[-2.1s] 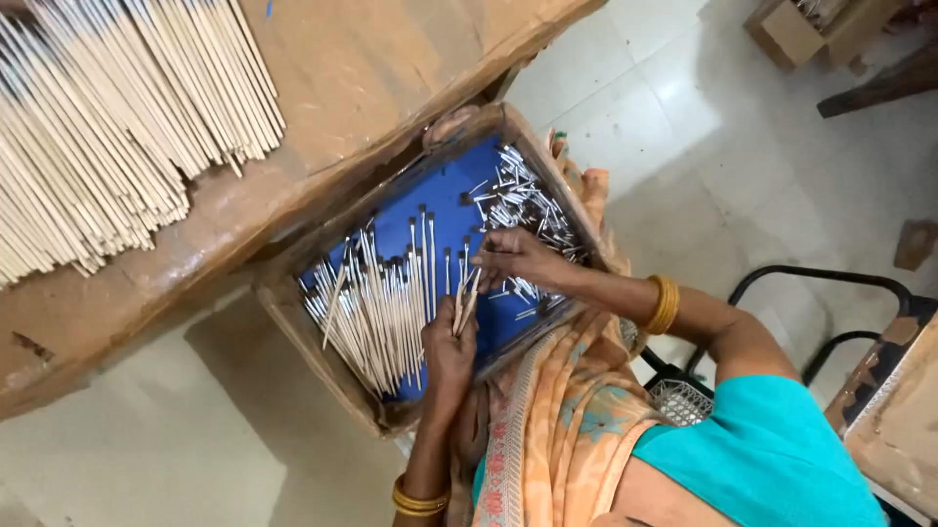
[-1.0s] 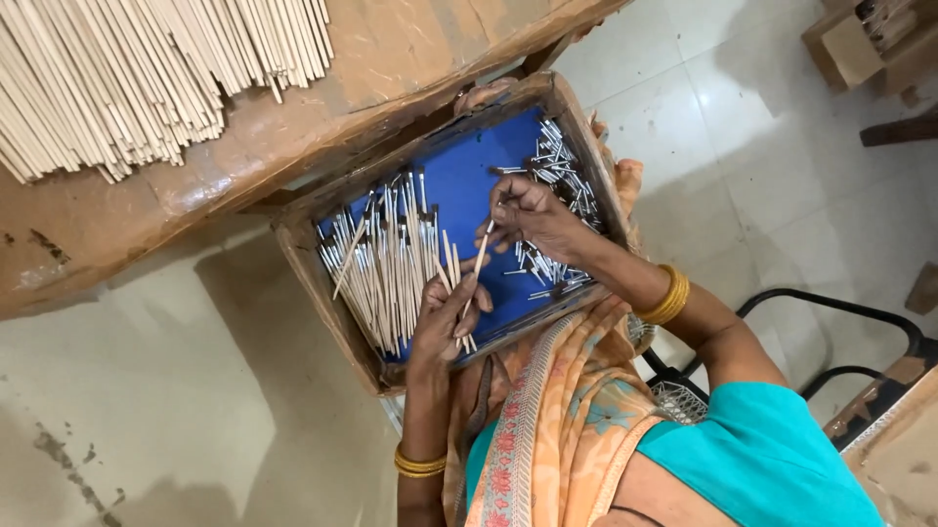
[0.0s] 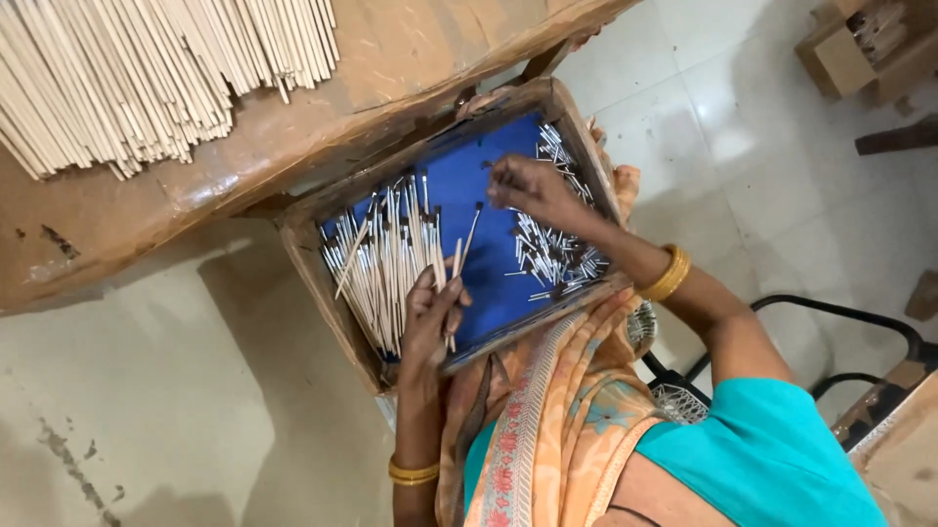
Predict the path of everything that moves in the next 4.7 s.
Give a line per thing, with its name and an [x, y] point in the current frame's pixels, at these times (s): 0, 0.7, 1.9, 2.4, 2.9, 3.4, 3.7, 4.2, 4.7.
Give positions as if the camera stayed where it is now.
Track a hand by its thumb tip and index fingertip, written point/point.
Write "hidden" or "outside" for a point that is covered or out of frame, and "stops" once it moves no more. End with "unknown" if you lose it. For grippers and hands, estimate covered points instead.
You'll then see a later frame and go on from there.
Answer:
bunch of wooden paintbrushes: [384, 271] [384, 271] [384, 271] [384, 271] [384, 271] [384, 271] [384, 271] [387, 258] [382, 241]
wooden paintbrush: hidden [480, 267] [476, 240] stops
wooden paintbrush: hidden hidden [460, 288] [458, 278] [463, 289] [480, 266] [487, 254] [352, 227] hidden
left hand: [454, 278]/[456, 257] [479, 284]/[482, 276] [479, 278]/[485, 267] [467, 276]/[469, 258] [469, 279]/[460, 258] [475, 264]/[490, 249] [479, 265]/[483, 256] [350, 255]/[346, 250] [382, 249]/[320, 238]
right hand: [492, 192]/[491, 184] [492, 230]/[495, 232] [506, 211]/[507, 215] [514, 221]/[506, 189] [514, 181]/[511, 167] [504, 197]/[502, 196] [502, 214]/[506, 210] [376, 218]/[362, 197] [475, 254]/[468, 236]

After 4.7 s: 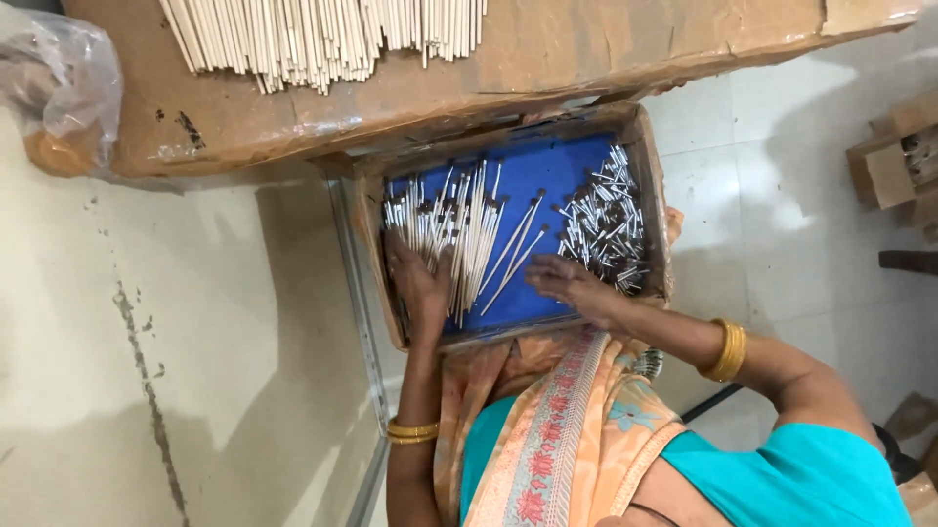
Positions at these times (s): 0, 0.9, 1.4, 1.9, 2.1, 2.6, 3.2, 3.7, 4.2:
bunch of wooden paintbrushes: [444, 242] [498, 237] [502, 250] [519, 251] [495, 249] [494, 239] [505, 230] [368, 6] outside
left hand: [447, 249]/[393, 224] [506, 270]/[482, 244] [516, 273]/[497, 250] [521, 279]/[508, 250] [519, 264]/[496, 235] [507, 239]/[485, 207] [520, 237]/[502, 200] [396, 93]/[362, 56] outside
right hand: [535, 276]/[528, 256] [493, 260]/[485, 250] [507, 275]/[500, 259] [504, 271]/[507, 248] [490, 285]/[503, 237] [476, 265]/[504, 204] [482, 277]/[508, 208] [527, 329]/[523, 305] [534, 325]/[528, 305]

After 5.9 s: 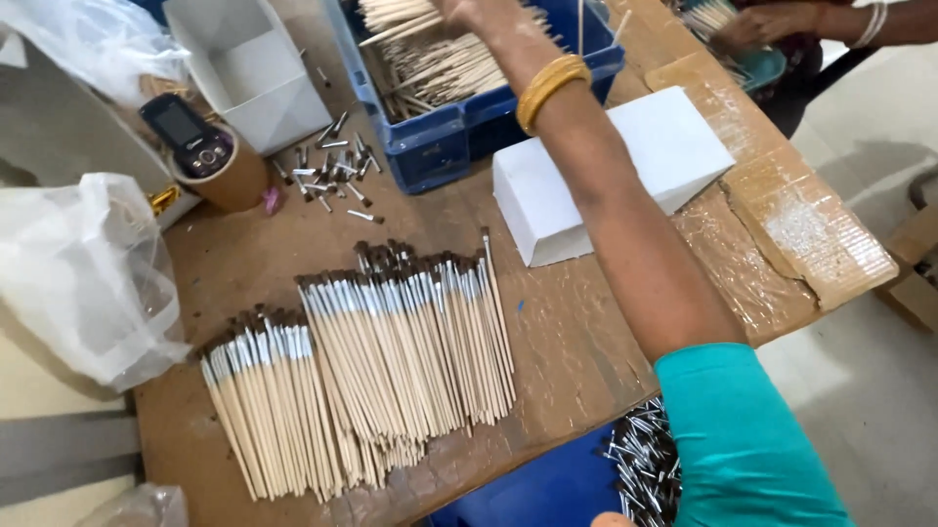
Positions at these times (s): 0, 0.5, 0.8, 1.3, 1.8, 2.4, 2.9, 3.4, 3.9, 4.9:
bundle of bare wooden handles: hidden hidden hidden [590, 226] [560, 496] outside [547, 517] [558, 518] [557, 516] [567, 518]
small bunch of bare wooden handles: hidden hidden hidden hidden hidden hidden hidden hidden [592, 506] [590, 469]
pile of metal brush heads: [645, 461] [645, 461] [645, 461] [645, 461] [645, 461] [632, 385] [622, 373] [625, 393] stops

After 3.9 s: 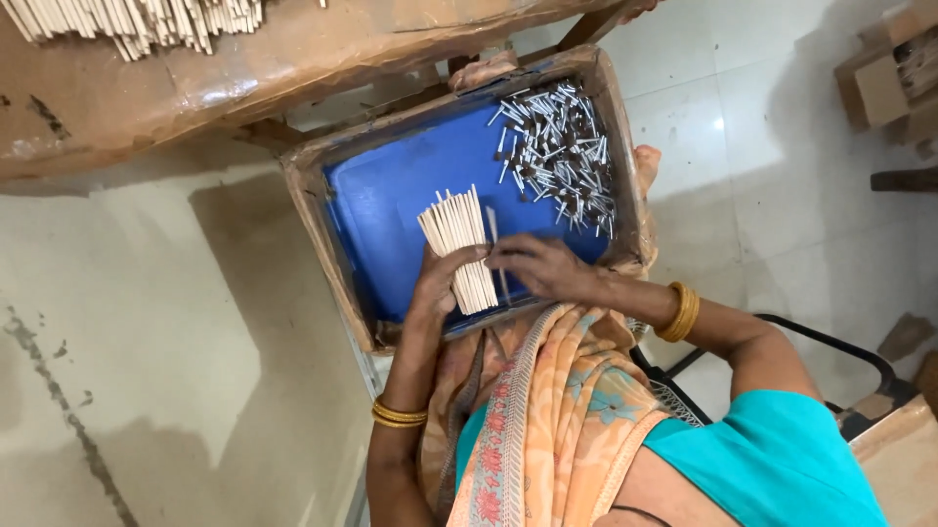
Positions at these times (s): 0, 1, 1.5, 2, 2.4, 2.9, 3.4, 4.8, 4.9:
small bunch of bare wooden handles: [497, 252] [503, 216] [523, 220] [518, 286] [524, 284] [516, 221] [522, 231] stops
right hand: [512, 264]/[491, 261] [500, 229]/[496, 232] [518, 214]/[512, 218] [515, 269]/[491, 266] [515, 260]/[493, 260] [492, 244]/[492, 226] [513, 221]/[507, 223] [501, 242]/[505, 227] [494, 250]/[493, 237]

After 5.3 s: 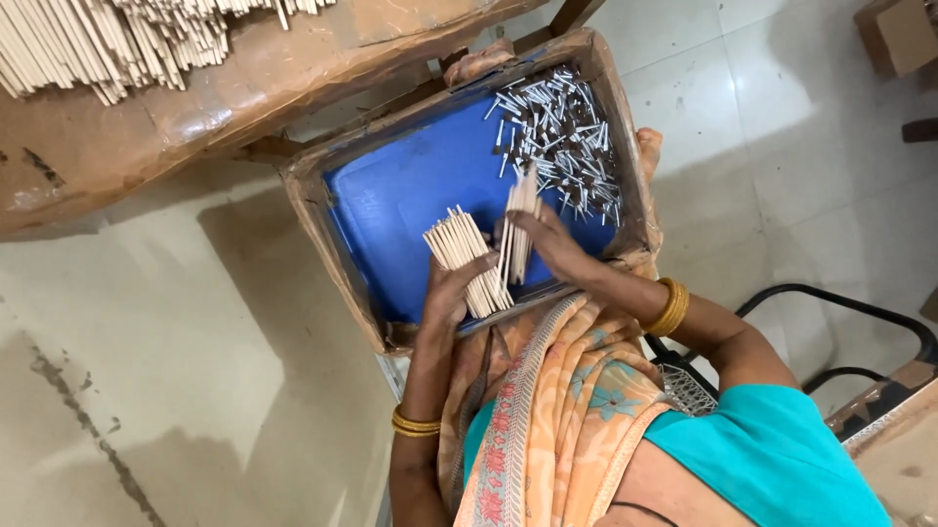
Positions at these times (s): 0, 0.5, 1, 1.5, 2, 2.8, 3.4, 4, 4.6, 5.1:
small bunch of bare wooden handles: [517, 227] [530, 221] [530, 269] [522, 230] [527, 275] [529, 228] [543, 223] [530, 228] [541, 230] [532, 266]
right hand: [511, 216]/[506, 217] [513, 211]/[509, 213] [503, 266]/[505, 250] [509, 215]/[507, 217] [516, 275]/[491, 271] [500, 237]/[502, 229] [525, 217]/[522, 222] [513, 228]/[516, 236] [523, 249]/[525, 246] [536, 285]/[499, 272]

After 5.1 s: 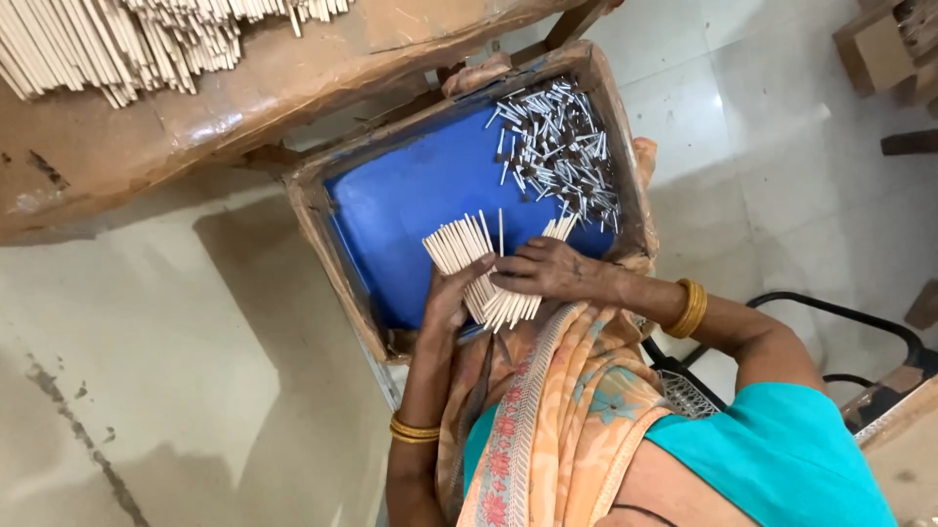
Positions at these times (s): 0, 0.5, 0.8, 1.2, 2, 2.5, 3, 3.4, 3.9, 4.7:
small bunch of bare wooden handles: [529, 274] [520, 240] [544, 221] [534, 278] [531, 226] [522, 233] [538, 256] [528, 279] [540, 234] [518, 278]
left hand: [487, 260]/[479, 244] [500, 262]/[488, 244] [492, 263]/[481, 239] [491, 261]/[483, 246] [494, 261]/[488, 248] [500, 264]/[495, 246] [490, 255]/[489, 248] [477, 258]/[473, 247] [485, 264]/[488, 256] [474, 275]/[471, 261]
right hand: [533, 292]/[497, 278] [494, 248]/[492, 230] [528, 216]/[522, 210] [524, 301]/[501, 272] [511, 229]/[510, 229] [497, 251]/[499, 245] [530, 276]/[525, 260] [502, 280]/[498, 271] [530, 251]/[526, 239] [513, 286]/[490, 285]

